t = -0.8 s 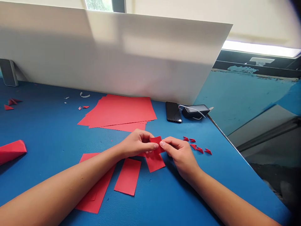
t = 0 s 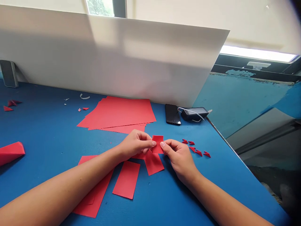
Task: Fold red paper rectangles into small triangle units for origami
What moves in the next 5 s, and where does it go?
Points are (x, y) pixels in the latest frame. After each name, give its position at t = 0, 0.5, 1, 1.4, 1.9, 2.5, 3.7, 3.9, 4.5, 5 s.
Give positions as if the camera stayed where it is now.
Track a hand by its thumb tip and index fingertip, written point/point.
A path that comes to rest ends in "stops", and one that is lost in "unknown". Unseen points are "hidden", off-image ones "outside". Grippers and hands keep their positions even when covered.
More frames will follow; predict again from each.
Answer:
small red paper rectangle: (158, 144) (157, 144) (157, 145) (158, 143) (160, 141) (160, 142) (152, 140) (152, 138) (153, 142) (152, 139)
left hand: (158, 143)/(150, 150) (158, 141)/(154, 147) (154, 135)/(153, 146) (161, 145)/(154, 155) (160, 146)/(154, 153) (159, 151)/(150, 153) (157, 148)/(153, 152) (159, 146)/(153, 151) (160, 150)/(155, 154) (159, 147)/(152, 153)

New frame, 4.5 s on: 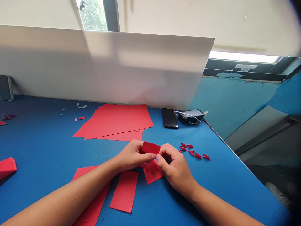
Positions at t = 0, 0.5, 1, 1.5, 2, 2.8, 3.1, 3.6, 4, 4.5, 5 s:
small red paper rectangle: (151, 149) (150, 146) (151, 147) (155, 145) (156, 145) (159, 149) (155, 142) (156, 146) (157, 146) (156, 151) (155, 153)
left hand: (158, 157)/(153, 161) (156, 153)/(150, 160) (157, 156)/(152, 160) (153, 151)/(147, 156) (151, 151)/(147, 154) (154, 153)/(148, 155) (150, 147)/(143, 149) (152, 151)/(146, 152) (154, 149)/(150, 152) (155, 151)/(156, 149) (156, 155)/(158, 147)
right hand: (157, 154)/(159, 161) (157, 152)/(158, 160) (158, 153)/(160, 162) (162, 149)/(163, 158) (160, 150)/(162, 158) (156, 153)/(154, 155) (160, 148)/(160, 154) (159, 153)/(161, 141) (160, 150)/(159, 150) (158, 152)/(157, 149) (157, 154)/(157, 146)

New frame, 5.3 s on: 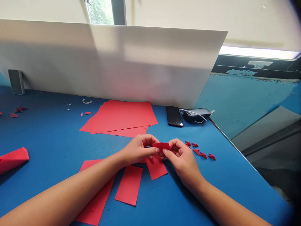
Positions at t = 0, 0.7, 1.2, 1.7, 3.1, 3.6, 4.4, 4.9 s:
left hand: (161, 150)/(159, 148) (154, 146)/(157, 144) (157, 147)/(160, 144) (160, 146)/(161, 146) (158, 141)/(156, 144) (157, 140)/(156, 143) (158, 142)/(156, 144) (159, 144)/(157, 147)
right hand: (162, 148)/(167, 150) (159, 154)/(159, 146) (161, 148)/(162, 146) (162, 146)/(163, 148) (164, 143)/(163, 147) (164, 143)/(163, 147) (164, 143)/(163, 147) (161, 147)/(161, 148)

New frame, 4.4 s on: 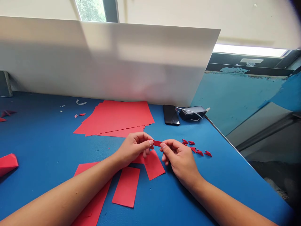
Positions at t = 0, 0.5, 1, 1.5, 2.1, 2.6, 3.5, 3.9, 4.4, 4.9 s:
small red paper rectangle: (157, 143) (157, 145) (157, 148) (157, 145) (157, 146) (155, 148) (156, 151) (155, 153) (155, 152) (155, 150)
left hand: (155, 142)/(153, 144) (155, 144)/(154, 147) (158, 147)/(155, 151) (156, 145)/(156, 147) (156, 145)/(155, 148) (158, 151)/(156, 152) (156, 152)/(153, 154) (157, 152)/(150, 153) (156, 145)/(151, 152) (158, 146)/(153, 151)
right hand: (161, 143)/(160, 147) (158, 146)/(158, 148) (159, 146)/(158, 151) (161, 145)/(160, 148) (160, 145)/(159, 150) (159, 149)/(159, 155) (159, 150)/(160, 157) (158, 153)/(158, 158) (157, 151)/(158, 157) (158, 149)/(158, 155)

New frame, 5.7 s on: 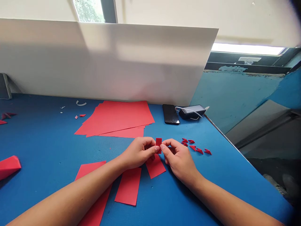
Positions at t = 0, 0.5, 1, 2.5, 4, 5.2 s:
small red paper rectangle: (159, 144) (160, 142) (162, 142) (152, 147) (157, 148) (158, 148)
left hand: (161, 147)/(157, 154) (160, 147)/(156, 154) (161, 149)/(154, 156) (158, 150)/(153, 155) (158, 149)/(152, 155) (158, 151)/(149, 154)
right hand: (160, 144)/(160, 150) (162, 142)/(162, 147) (163, 140)/(163, 146) (157, 152)/(160, 159) (156, 151)/(159, 157) (158, 149)/(162, 140)

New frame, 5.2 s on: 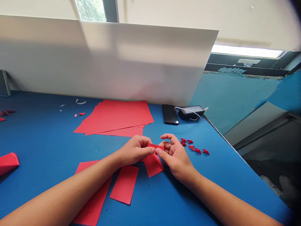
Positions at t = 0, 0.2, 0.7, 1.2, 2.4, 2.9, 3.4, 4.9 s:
small red paper rectangle: (156, 148) (161, 146) (157, 146) (152, 143) (157, 142) (157, 142) (157, 142) (153, 160)
left hand: (157, 150)/(147, 154) (151, 145)/(144, 148) (158, 148)/(152, 153) (151, 143)/(144, 149) unknown
right hand: (157, 148)/(160, 140) (159, 145)/(165, 139) (158, 146)/(162, 138) (159, 147)/(160, 139) (159, 146)/(158, 140) (158, 148)/(158, 140) (160, 146)/(160, 139) (149, 164)/(152, 163)

